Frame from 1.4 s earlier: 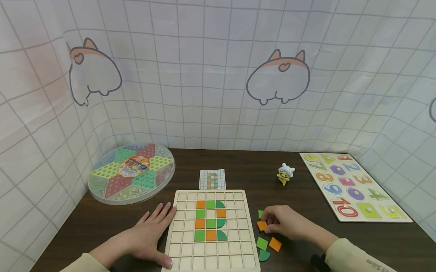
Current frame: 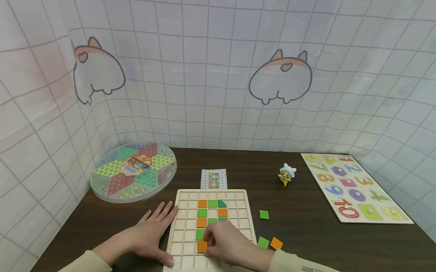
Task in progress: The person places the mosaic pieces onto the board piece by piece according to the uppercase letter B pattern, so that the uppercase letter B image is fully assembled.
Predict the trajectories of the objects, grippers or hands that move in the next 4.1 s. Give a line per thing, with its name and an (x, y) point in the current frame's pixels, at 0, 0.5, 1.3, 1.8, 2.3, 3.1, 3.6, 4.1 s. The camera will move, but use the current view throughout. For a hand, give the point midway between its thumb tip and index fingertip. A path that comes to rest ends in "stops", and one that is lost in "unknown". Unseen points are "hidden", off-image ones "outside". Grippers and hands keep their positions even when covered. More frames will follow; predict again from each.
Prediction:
light green square tile: (264, 215) (264, 215) (264, 215) (264, 215) (264, 215) (264, 214) (265, 215) (243, 222)
right hand: (205, 246) (202, 247) (201, 249) (201, 247) (209, 239) (264, 211) (263, 213) (243, 221)

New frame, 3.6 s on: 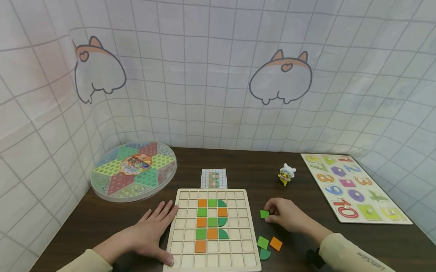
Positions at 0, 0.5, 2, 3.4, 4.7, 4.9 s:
light green square tile: (264, 215) (243, 222) (200, 260) stops
right hand: (262, 212) (242, 220) (201, 260) (233, 236) (274, 238) (275, 238)

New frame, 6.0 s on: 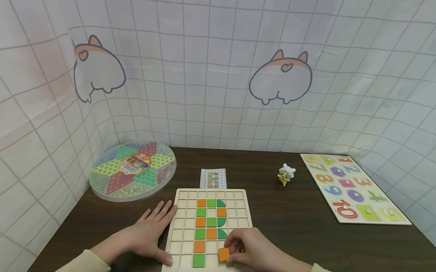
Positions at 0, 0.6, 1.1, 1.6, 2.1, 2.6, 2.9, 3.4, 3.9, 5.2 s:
orange square tile: (223, 254) (213, 260) stops
light green square tile: (262, 243) (262, 243) (262, 243) (262, 243) (262, 243) (262, 243) (262, 243) (261, 242) (263, 239) (257, 227)
right hand: (225, 251) (215, 259) (214, 260) (213, 257) (213, 257) (228, 244) (248, 231) (259, 237) (259, 235) (254, 227)

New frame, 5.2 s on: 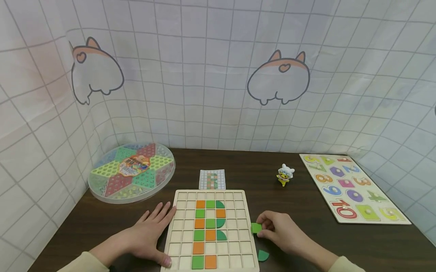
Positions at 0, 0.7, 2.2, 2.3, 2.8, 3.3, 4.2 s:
light green square tile: (256, 227) (224, 246) stops
dark green quarter-circle tile: (263, 255) (263, 255) (263, 255) (263, 255) (263, 255) (263, 255) (253, 244)
right hand: (253, 228) (224, 245) (223, 245) (226, 244) (258, 237) (256, 252) (247, 241)

